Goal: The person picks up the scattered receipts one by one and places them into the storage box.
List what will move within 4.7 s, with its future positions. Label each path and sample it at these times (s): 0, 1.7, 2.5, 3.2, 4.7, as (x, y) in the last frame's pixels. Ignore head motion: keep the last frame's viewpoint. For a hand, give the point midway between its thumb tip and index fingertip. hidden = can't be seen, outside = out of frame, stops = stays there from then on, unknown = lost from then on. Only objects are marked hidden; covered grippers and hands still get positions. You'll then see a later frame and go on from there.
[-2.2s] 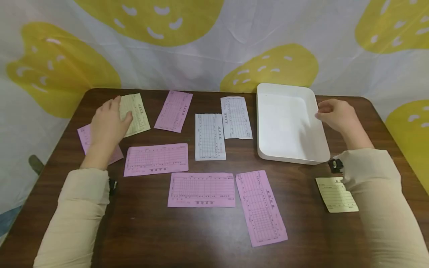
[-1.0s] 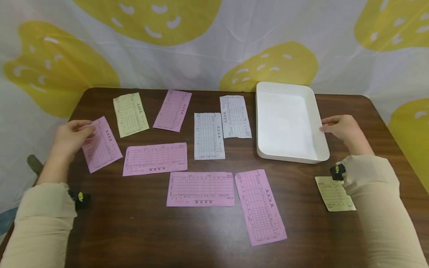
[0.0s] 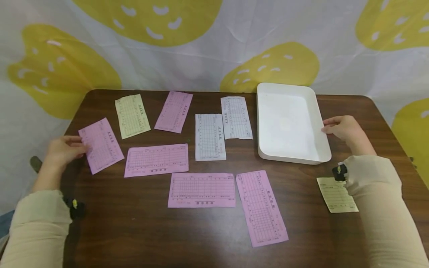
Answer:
pink receipt: (101, 146) (98, 148) (90, 141) (117, 105) (263, 124)
left hand: (97, 143) (97, 150) (93, 143) (113, 114) (249, 125)

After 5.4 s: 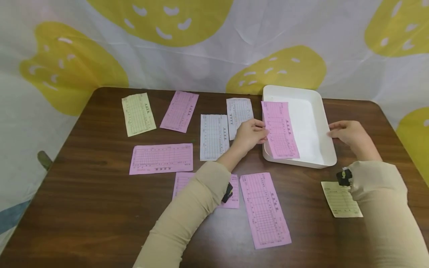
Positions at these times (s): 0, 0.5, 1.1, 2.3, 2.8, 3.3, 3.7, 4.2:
left hand: (268, 129) (272, 130) (272, 131) (250, 121) (205, 109) (170, 106) (153, 111) (141, 118)

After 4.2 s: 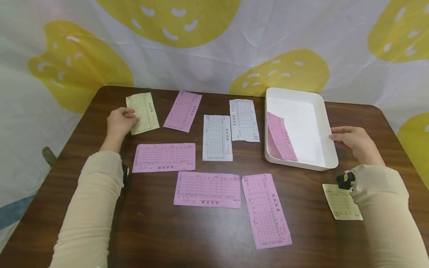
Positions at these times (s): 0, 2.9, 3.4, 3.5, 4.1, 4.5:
yellow receipt: (143, 113) (147, 114) (148, 118) (149, 116) (157, 101) (190, 99)

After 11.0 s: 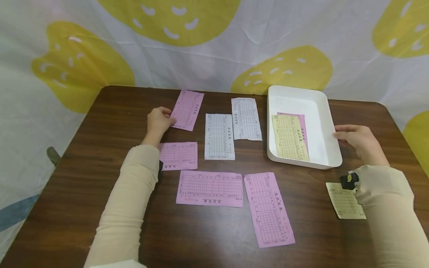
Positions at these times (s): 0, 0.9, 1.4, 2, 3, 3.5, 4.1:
pink receipt: (186, 110) (189, 115) (190, 116) (187, 114) (187, 109) (194, 97) (228, 95)
left hand: (179, 117) (179, 121) (181, 121) (179, 118) (181, 110) (189, 102) (218, 103)

